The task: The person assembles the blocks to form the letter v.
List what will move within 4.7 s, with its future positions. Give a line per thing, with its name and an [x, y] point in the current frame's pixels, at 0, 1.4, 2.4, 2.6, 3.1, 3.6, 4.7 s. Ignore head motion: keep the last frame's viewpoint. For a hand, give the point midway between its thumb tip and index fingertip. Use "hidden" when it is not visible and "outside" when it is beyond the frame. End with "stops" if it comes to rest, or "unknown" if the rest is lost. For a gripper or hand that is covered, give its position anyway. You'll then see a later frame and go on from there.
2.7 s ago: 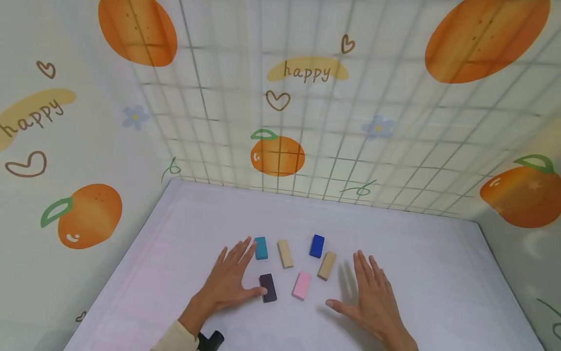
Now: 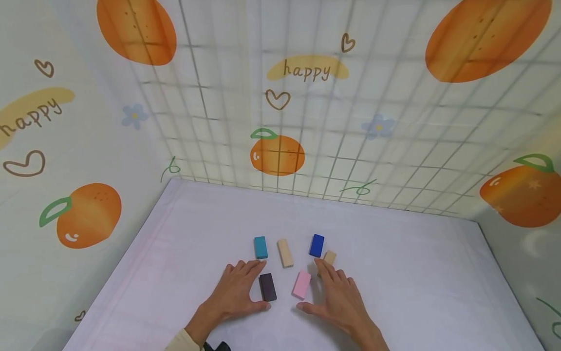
pink block: [302, 285] [302, 285] [301, 284] [301, 284] [301, 284] [305, 285] [333, 297]
right hand: [322, 276] [316, 281] [315, 282] [316, 282] [317, 282] [321, 282] [348, 295]

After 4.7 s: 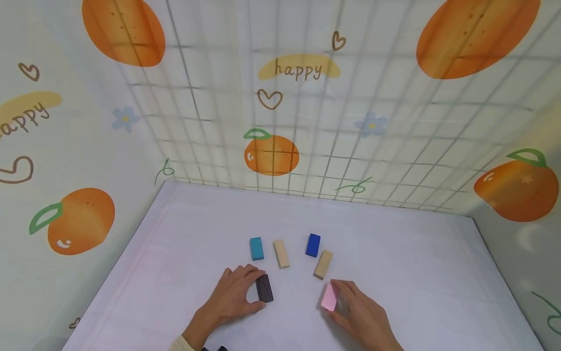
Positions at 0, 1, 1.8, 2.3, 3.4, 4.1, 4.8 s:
pink block: [330, 296] [332, 313] stops
right hand: [345, 293] [346, 310] stops

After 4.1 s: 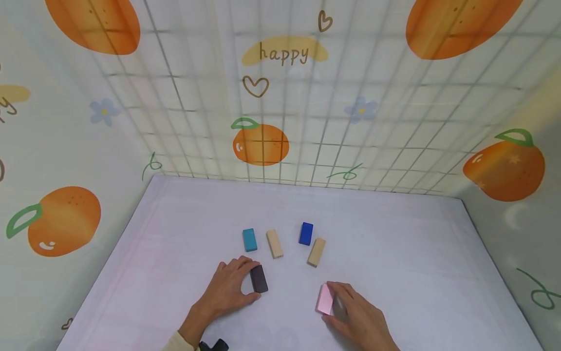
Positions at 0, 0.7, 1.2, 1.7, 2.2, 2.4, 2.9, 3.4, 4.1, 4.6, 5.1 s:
dark brown block: [259, 279] [262, 279] [269, 281] [280, 287] [294, 292] [296, 293] [301, 297] [302, 298] [304, 298] stops
left hand: [279, 275] [282, 275] [288, 277] [298, 283] [312, 287] [313, 288] [319, 292] [320, 293] [325, 293] [328, 293] [330, 295]

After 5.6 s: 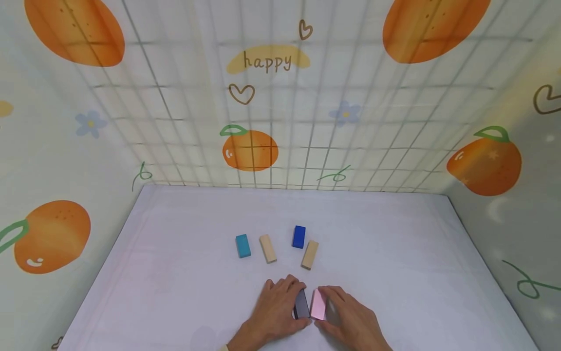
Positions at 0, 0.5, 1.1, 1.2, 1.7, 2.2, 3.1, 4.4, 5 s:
left hand: [325, 297] [325, 297] [325, 297] [326, 297] [330, 297] [334, 303] stops
right hand: [333, 302] [333, 302] [333, 301] [332, 301] [338, 294] [346, 280] [338, 254] [325, 250] [326, 252]

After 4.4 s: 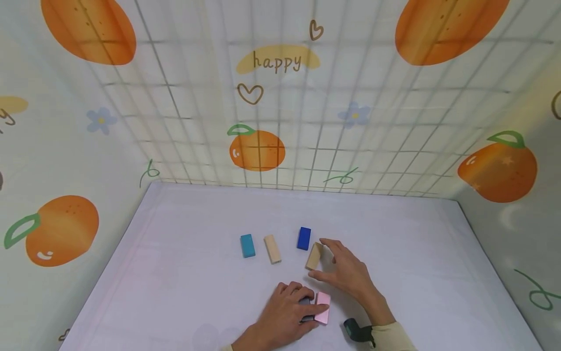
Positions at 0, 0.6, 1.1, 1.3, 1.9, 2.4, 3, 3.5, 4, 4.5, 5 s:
plain wooden block: [315, 256] [315, 256] [314, 256] [314, 257] [314, 257] [314, 257] [317, 257] [320, 258] [326, 262] [330, 271] [330, 275]
right hand: [330, 252] [331, 254] [333, 253] [333, 254] [332, 253] [331, 253] [333, 253] [336, 253] [342, 258] [345, 266] [345, 271]

